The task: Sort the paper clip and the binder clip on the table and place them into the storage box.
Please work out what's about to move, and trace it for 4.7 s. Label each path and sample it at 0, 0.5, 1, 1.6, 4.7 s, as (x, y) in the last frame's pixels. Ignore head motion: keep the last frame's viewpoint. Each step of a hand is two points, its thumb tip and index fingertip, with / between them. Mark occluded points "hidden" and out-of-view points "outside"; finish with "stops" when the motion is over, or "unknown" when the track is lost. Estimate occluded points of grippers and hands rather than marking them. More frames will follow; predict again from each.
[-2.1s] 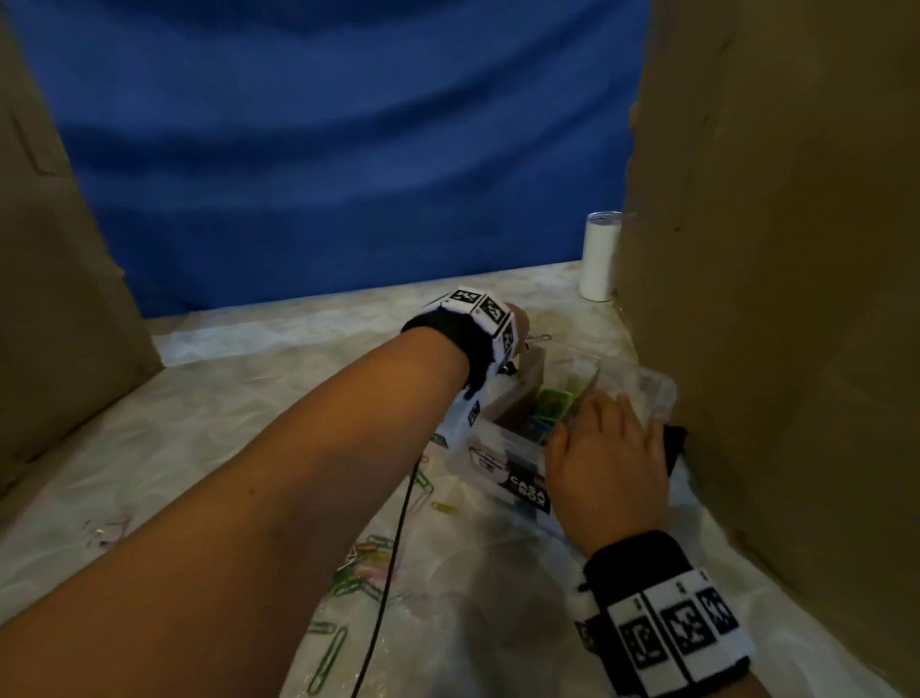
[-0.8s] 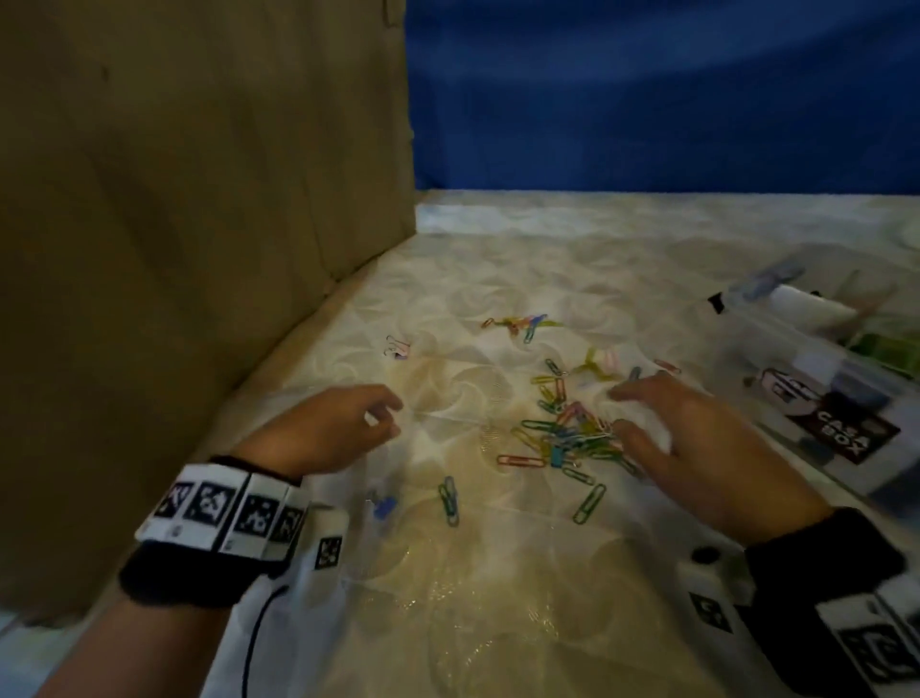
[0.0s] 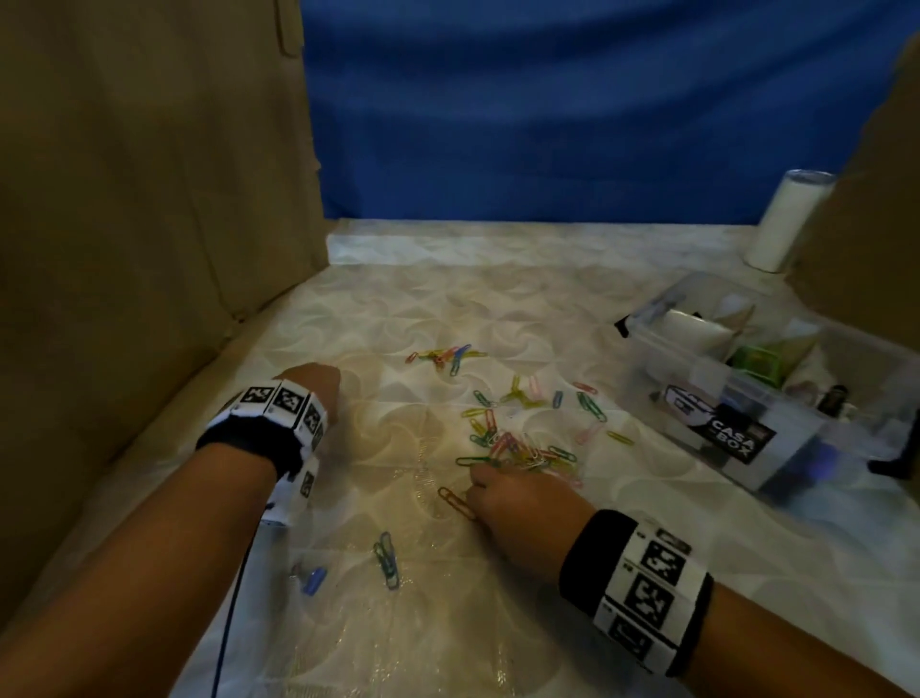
pink binder clip: (402, 372) (471, 356) (482, 370) (710, 286) hidden
black binder clip: hidden hidden (527, 498) (596, 515) (693, 313)
left hand: (334, 403)/(331, 397) (482, 375)/(475, 348) (488, 382)/(495, 362) (709, 288)/(720, 265) (644, 299)/(655, 303)
right hand: (489, 507)/(480, 503) (512, 502)/(493, 497) (532, 503)/(521, 490) (581, 502)/(576, 508) (700, 318)/(703, 314)

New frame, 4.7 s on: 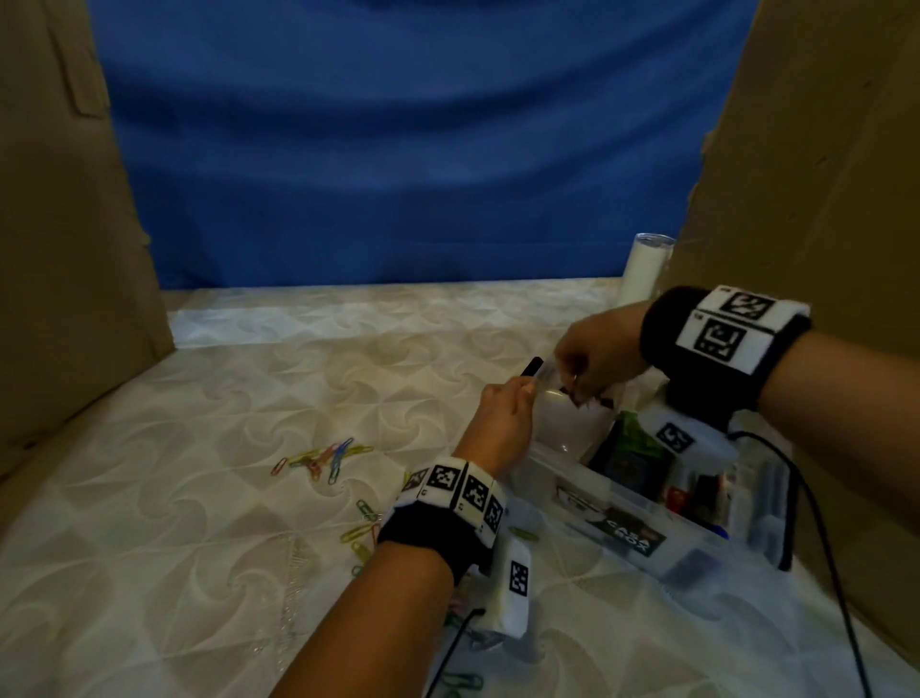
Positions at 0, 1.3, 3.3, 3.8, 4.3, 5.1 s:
pile of colored paper clips: (362, 535) (362, 535) (381, 635) outside outside outside
left hand: (525, 380)/(538, 379) (314, 479)/(346, 430) (338, 548)/(352, 491) outside/(336, 626) outside outside
right hand: (581, 397)/(583, 391) (416, 535)/(436, 488) (421, 612)/(407, 576) (395, 651)/(376, 585) outside/(402, 628) outside/(416, 642)

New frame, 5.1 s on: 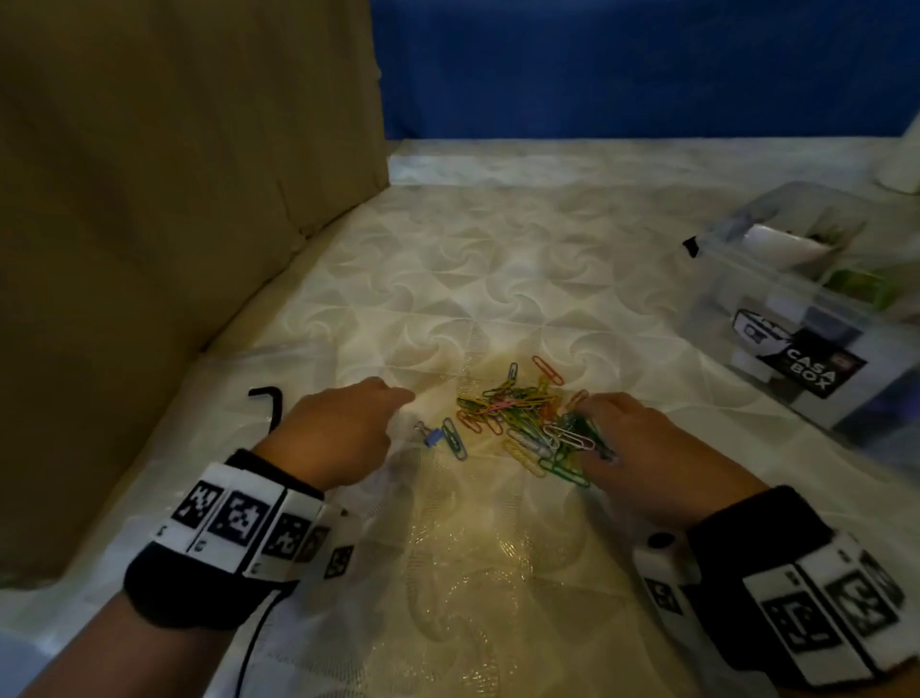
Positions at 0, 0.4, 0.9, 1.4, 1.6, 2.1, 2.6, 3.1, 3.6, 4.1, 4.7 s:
blue binder clip: (431, 436) (427, 440) (545, 411) hidden hidden hidden hidden hidden hidden hidden hidden
pile of colored paper clips: (525, 422) (525, 422) (525, 422) (525, 422) (525, 422) (549, 423) (539, 418) (531, 420) stops
small bunch of mostly green paper clips: hidden hidden hidden hidden hidden hidden hidden (584, 405) (759, 249) hidden hidden
small bunch of mixed paper clips: hidden hidden hidden hidden hidden hidden hidden (508, 402) (505, 381) (499, 386) (606, 309)
left hand: (393, 431)/(424, 387) (425, 439)/(425, 431) (572, 433)/(570, 401) (492, 403)/(505, 366) (439, 439)/(456, 398) (526, 446)/(557, 376) (516, 423)/(534, 399) (500, 400)/(518, 389) (502, 392)/(515, 370) (493, 396)/(506, 375) (598, 325)/(615, 305)
right hand: (573, 445)/(565, 398) (547, 461)/(542, 456) (561, 407)/(554, 409) (780, 212)/(824, 184) (779, 198)/(778, 190) (553, 484)/(575, 404) (544, 453)/(561, 408) (585, 423)/(581, 407) (767, 271)/(741, 247) (685, 242)/(748, 232) outside

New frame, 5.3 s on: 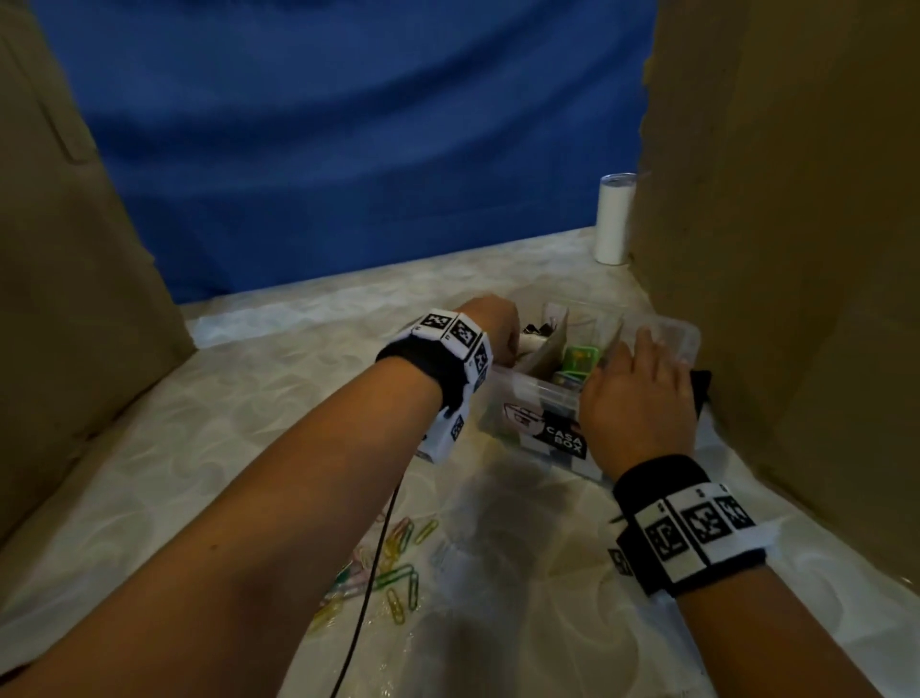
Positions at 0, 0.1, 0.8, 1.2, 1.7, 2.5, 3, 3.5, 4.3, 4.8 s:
pile of colored paper clips: (377, 571) (377, 571) (377, 571) (372, 564) (362, 568) (362, 586) (362, 586) (362, 586) (362, 586) (346, 593)
small bunch of green and blue paper clips: hidden hidden hidden hidden hidden (318, 578) (317, 555) (492, 342) hidden hidden
left hand: (509, 355)/(504, 354) (511, 356)/(505, 354) (308, 537)/(321, 513) (322, 596)/(316, 555) (322, 570)/(333, 556) (311, 588)/(316, 576) (311, 567)/(320, 553) (476, 351)/(483, 343) (366, 506)/(395, 484) (330, 631)/(342, 570)
right hand: (600, 371)/(624, 347) (600, 373)/(623, 346) (422, 507)/(423, 475) (377, 615)/(399, 522) (362, 599)/(373, 528) (469, 344)/(468, 347) (513, 334)/(505, 327) (596, 379)/(639, 355) (441, 493)/(444, 442) (369, 626)/(389, 550)

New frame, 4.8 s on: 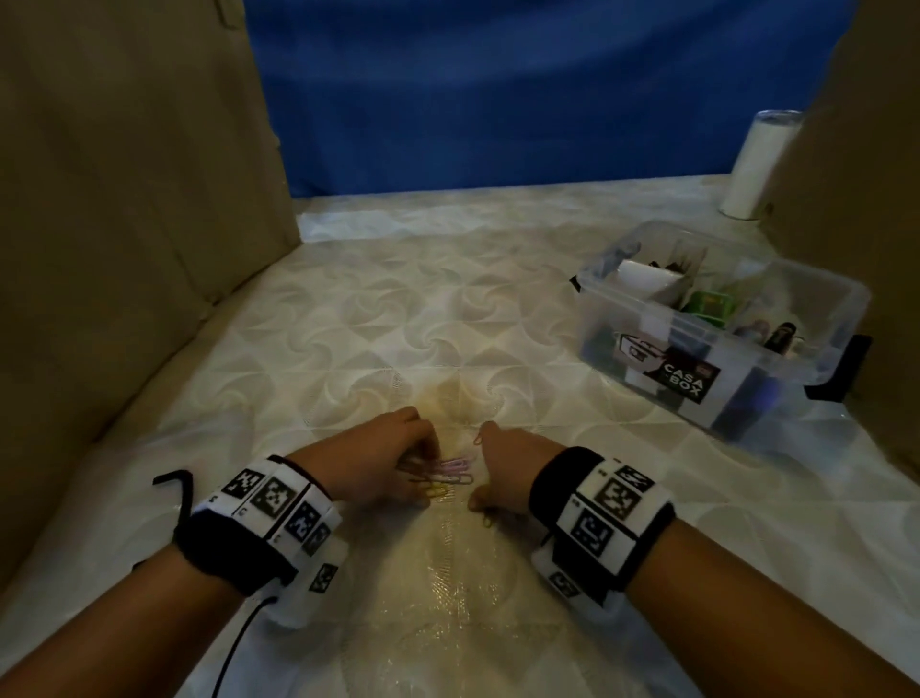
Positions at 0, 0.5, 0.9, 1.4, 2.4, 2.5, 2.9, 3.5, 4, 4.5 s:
pink paper clip: hidden hidden hidden (437, 401) (462, 434) stops
left hand: (432, 501)/(442, 454) (427, 468)/(433, 458) (441, 455)/(437, 454) (420, 418)/(422, 436) (388, 431)/(412, 436) (385, 442)/(402, 453) (421, 485)/(395, 479) (364, 402)/(355, 420) (386, 486)/(394, 477) (389, 499)/(383, 484)
right hand: (467, 505)/(485, 447) (474, 474)/(472, 465) (499, 487)/(511, 468) (466, 469)/(478, 475) (451, 484)/(475, 476) (460, 470)/(475, 462) (493, 434)/(496, 449) (479, 469)/(507, 488) (487, 483)/(511, 476) (499, 491)/(506, 477)

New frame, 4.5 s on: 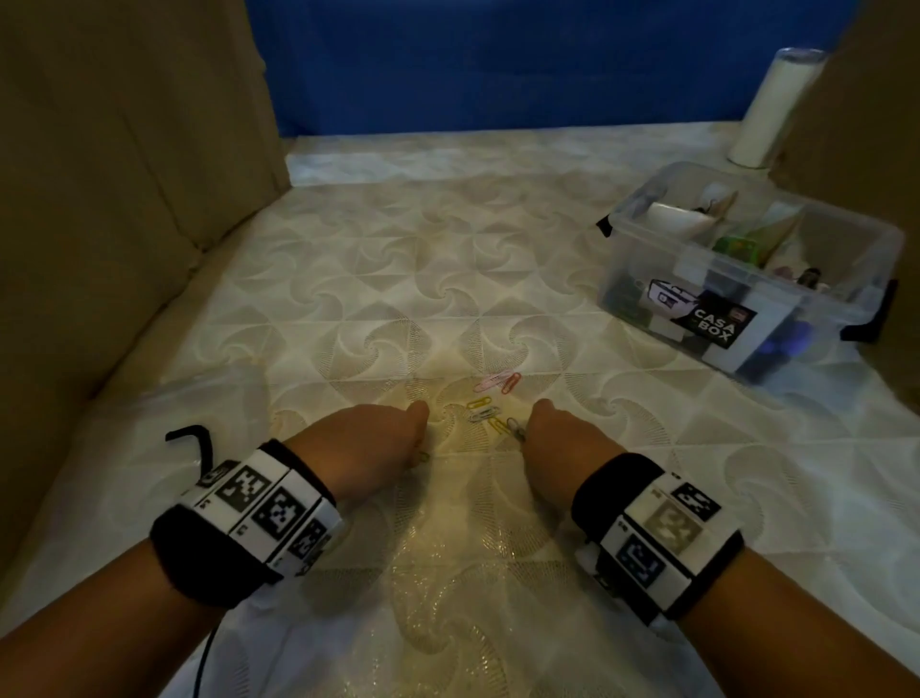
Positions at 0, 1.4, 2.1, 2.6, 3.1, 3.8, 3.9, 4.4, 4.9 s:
pink paper clip: (492, 381) (492, 381) (492, 381) (489, 386) (564, 339) hidden hidden hidden hidden
left hand: (420, 448)/(412, 434) (473, 407)/(471, 395) (487, 423)/(472, 404) (483, 399)/(472, 412) (447, 336)/(425, 362) (469, 385)/(468, 400) (474, 410)/(473, 402) (495, 410)/(483, 420) (467, 400)/(463, 422)
right hand: (532, 438)/(536, 424) (523, 456)/(525, 447) (552, 331)/(541, 341) (500, 382)/(503, 365) (552, 320)/(561, 353) (543, 320)/(546, 342) (526, 349)/(527, 359) (514, 385)/(530, 400) (593, 355)/(583, 364)

